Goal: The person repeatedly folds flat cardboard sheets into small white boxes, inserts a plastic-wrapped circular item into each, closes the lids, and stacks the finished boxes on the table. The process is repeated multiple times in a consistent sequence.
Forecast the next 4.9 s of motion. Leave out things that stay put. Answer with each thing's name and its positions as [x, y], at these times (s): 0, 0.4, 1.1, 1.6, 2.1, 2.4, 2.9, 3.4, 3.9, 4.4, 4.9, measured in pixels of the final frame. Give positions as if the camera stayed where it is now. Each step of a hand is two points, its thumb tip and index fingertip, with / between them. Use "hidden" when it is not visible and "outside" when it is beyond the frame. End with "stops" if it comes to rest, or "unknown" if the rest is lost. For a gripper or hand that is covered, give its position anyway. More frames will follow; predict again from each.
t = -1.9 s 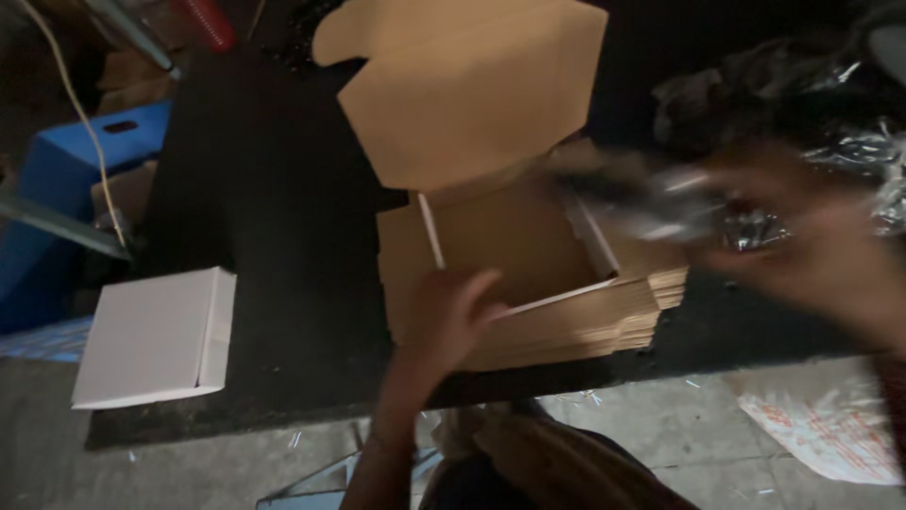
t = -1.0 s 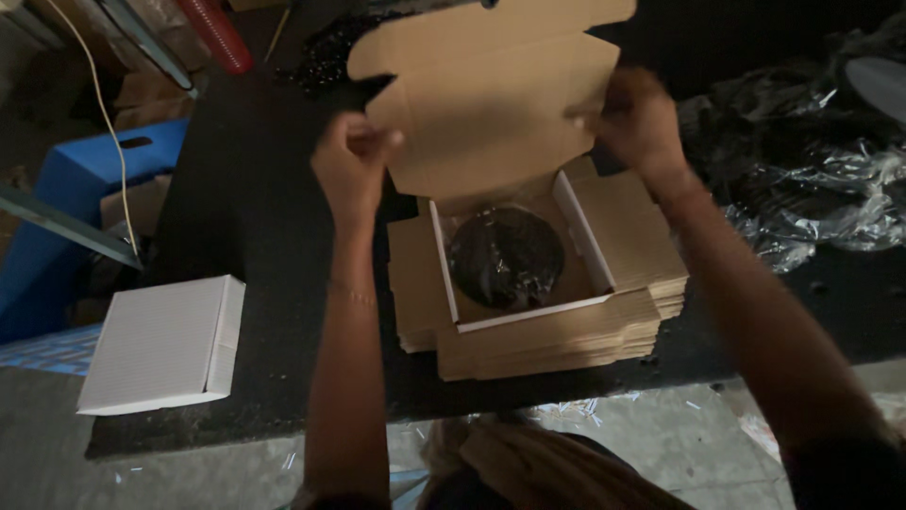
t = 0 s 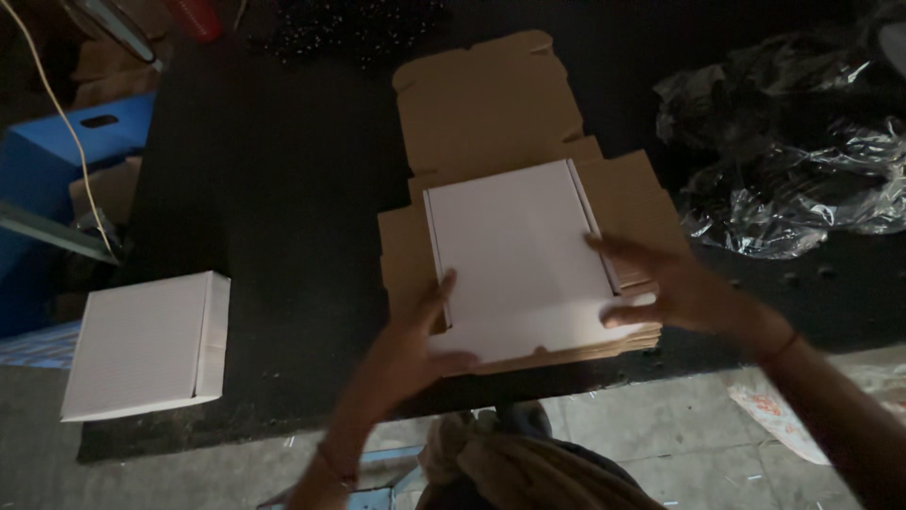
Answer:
white cardboard mailer box: [518, 258] [521, 244] [502, 191] [504, 192] [506, 199] [509, 205] [507, 199] [507, 198] [507, 207] [514, 316] [169, 330]
left hand: [475, 361]/[449, 273] [437, 294]/[401, 234] [386, 138]/[379, 152] [394, 106]/[389, 131] [404, 144]/[398, 138] [429, 222]/[400, 161] [422, 237]/[409, 212] [417, 209]/[412, 200] [438, 212]/[412, 203] [424, 369]/[395, 328] [35, 403]/[62, 381]
right hand: [608, 321]/[591, 245] [630, 269]/[624, 215] [641, 113]/[632, 110] [624, 110]/[615, 97] [623, 154]/[625, 117] [627, 185]/[634, 138] [612, 211]/[624, 176] [618, 240]/[641, 196] [689, 267]/[684, 277] [600, 277]/[587, 277] [229, 297]/[262, 221]

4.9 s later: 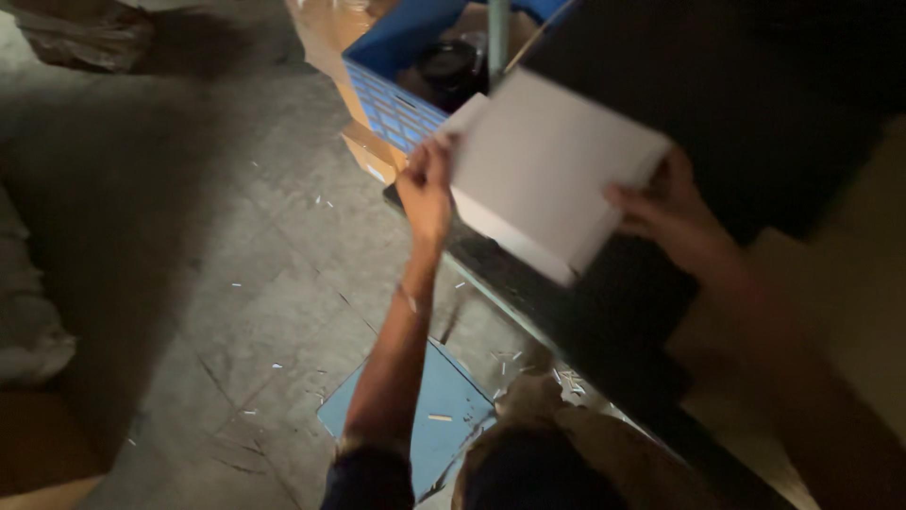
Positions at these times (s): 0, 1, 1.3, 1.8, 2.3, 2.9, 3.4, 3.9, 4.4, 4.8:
white cardboard mailer box: [552, 170] [496, 150] [477, 136] stops
white cardboard mailer box: [821, 340] [821, 340] [821, 340] [821, 340] [848, 338] [869, 343] [905, 354] [850, 350] [875, 348] [867, 348]
left hand: [435, 139]/[450, 138] [409, 121]/[419, 122] [389, 129]/[371, 116] [678, 327]/[666, 284] [663, 299]/[671, 282] [687, 336]/[692, 323] [829, 462]/[823, 385] [802, 259]/[781, 244] [816, 306]/[841, 278] [863, 291]/[850, 282]
right hand: [613, 186]/[665, 147] [542, 134]/[563, 121] [538, 186]/[580, 147] [682, 488]/[687, 445] outside outside [790, 445]/[894, 427] outside outside outside

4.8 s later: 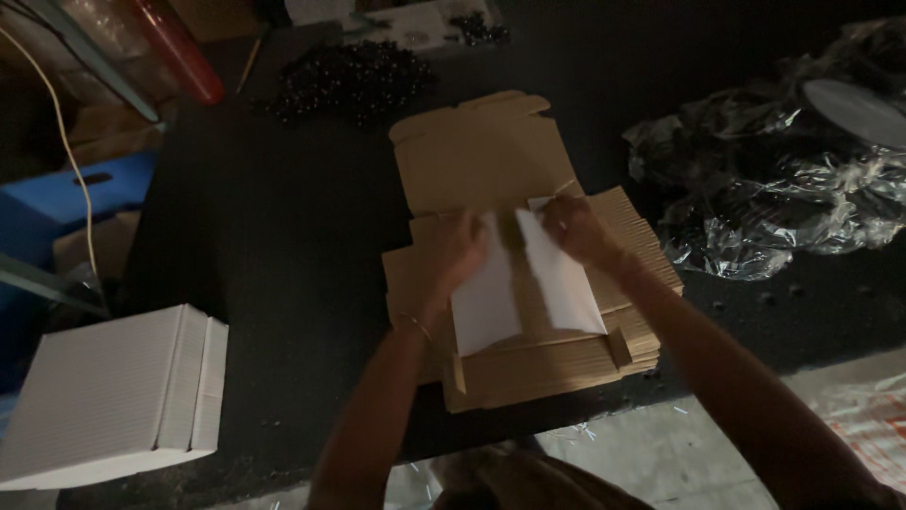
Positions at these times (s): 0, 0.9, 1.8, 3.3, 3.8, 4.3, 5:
white cardboard mailer box: [512, 255] [512, 262] [517, 272] [532, 280] [505, 279] [492, 270] [510, 272]
left hand: [479, 231]/[474, 228] [494, 413]/[484, 373] [414, 233]/[431, 235] [477, 267]/[440, 250] [447, 270]/[410, 267] [410, 288]/[399, 285] [486, 302]/[444, 249]
right hand: [538, 220]/[535, 205] [598, 414]/[596, 406] [595, 359]/[586, 353] [578, 352]/[564, 347] [558, 347]/[544, 340] [539, 342]/[527, 335] [563, 338]/[554, 327]

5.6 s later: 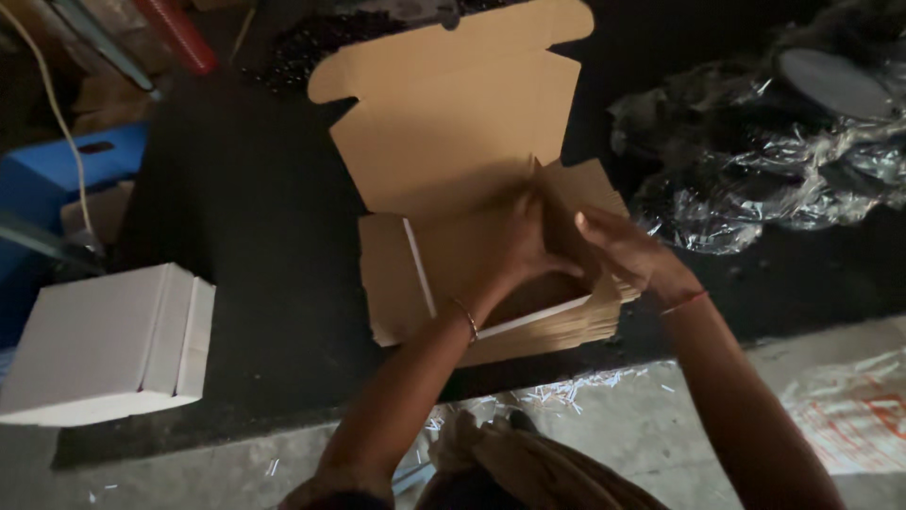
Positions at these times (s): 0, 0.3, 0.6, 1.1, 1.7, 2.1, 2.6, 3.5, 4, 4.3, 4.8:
white cardboard mailer box: [488, 255] [488, 257] [496, 263] [498, 271] [484, 258] [484, 249] [487, 252] [491, 245] [490, 263] [491, 272] [500, 253]
plastic-wrapped black disc: hidden hidden hidden hidden hidden [815, 111] [723, 175] [485, 259] [485, 259] hidden hidden
left hand: [576, 279]/[540, 200] [560, 261]/[541, 211] [505, 238]/[515, 209] [556, 217]/[577, 218] [521, 208]/[570, 189] [458, 270]/[450, 218] [368, 327]/[336, 294] [388, 136]/[359, 140] [393, 248]/[391, 215] [431, 348]/[427, 282] [439, 323]/[416, 278]
right hand: [583, 215]/[573, 230] [545, 245]/[541, 231] [552, 254]/[571, 229] [583, 255]/[586, 240] [675, 182]/[661, 167] [785, 121]/[798, 102] [708, 99]/[712, 84] [552, 107]/[582, 98] [590, 203]/[574, 194] [582, 323]/[551, 268] [585, 291]/[576, 229]

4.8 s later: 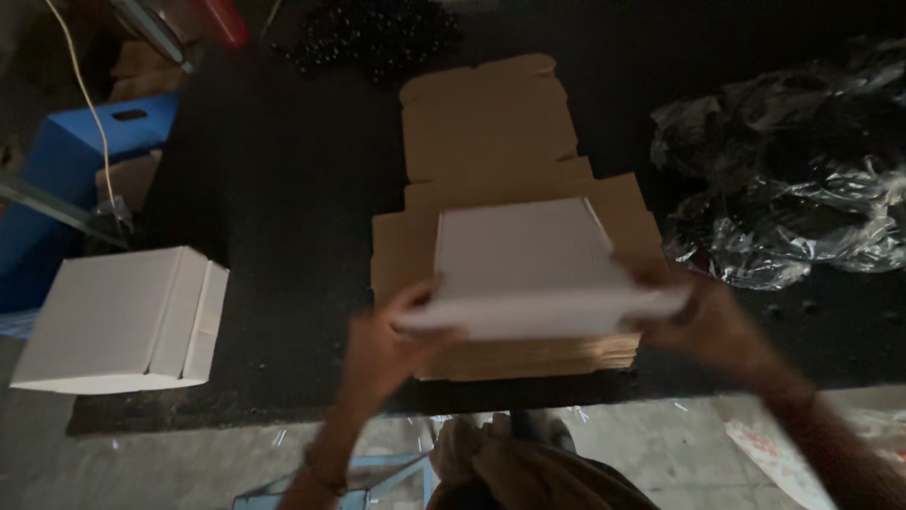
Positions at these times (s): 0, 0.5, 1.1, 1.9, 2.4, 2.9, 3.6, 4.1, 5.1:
white cardboard mailer box: [527, 269] [522, 183] [521, 183] [537, 183] [541, 198] [533, 171] [538, 193] [374, 254] [91, 312]
left hand: [455, 336]/[435, 284] [451, 144]/[412, 120] [427, 90]/[412, 114] [436, 123]/[430, 119] [461, 245]/[433, 167] [439, 187]/[444, 165] [467, 203]/[463, 121] [366, 281]/[346, 227] outside
right hand: [614, 319]/[611, 249] [618, 125]/[629, 83] [628, 82]/[619, 89] [654, 121]/[653, 101] [626, 229]/[650, 148] [609, 171]/[614, 146] [554, 336]/[551, 330] [552, 445]/[516, 432] [149, 242]/[153, 199]

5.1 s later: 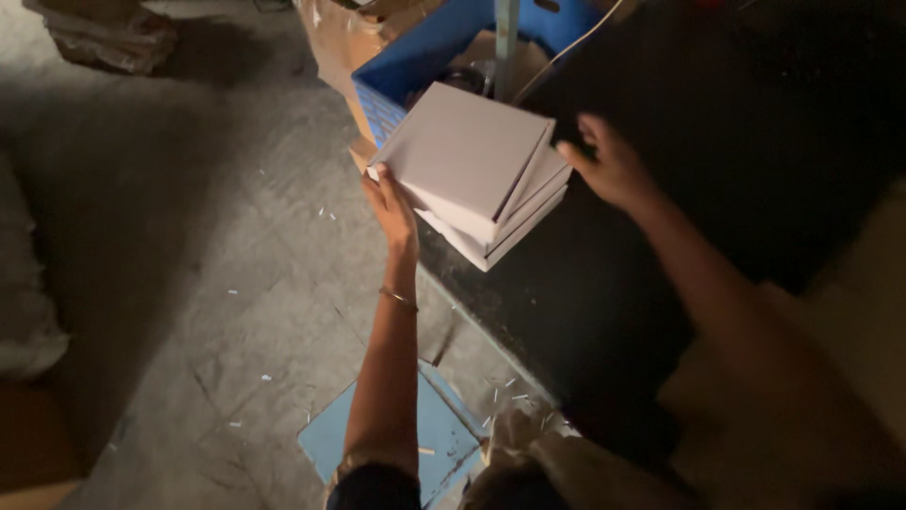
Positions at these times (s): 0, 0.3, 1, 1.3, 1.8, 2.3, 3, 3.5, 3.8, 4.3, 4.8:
white cardboard mailer box: [464, 153] [479, 148] [483, 145] [484, 144] [484, 142] [483, 146] [476, 143] [480, 150] stops
flat brown cardboard sheet: [835, 368] [835, 368] [835, 368] [835, 368] [835, 368] [835, 368] [835, 368] [835, 368] [850, 432] [861, 427] [862, 419]
left hand: [376, 162]/[371, 155] [386, 130]/[397, 130] [393, 143]/[396, 133] [416, 139]/[382, 131] [430, 138]/[396, 127] [446, 175]/[411, 152] [447, 157]/[422, 134] [553, 265]/[539, 237] [679, 384]/[671, 338] [619, 339]/[637, 336] [654, 371]/[672, 361]
right hand: [552, 142]/[573, 109] [543, 140]/[547, 120] [528, 215]/[539, 127] [539, 202]/[562, 113] [534, 211]/[572, 113] [540, 213]/[572, 117] [522, 201]/[556, 102] [628, 292]/[673, 242] outside outside outside

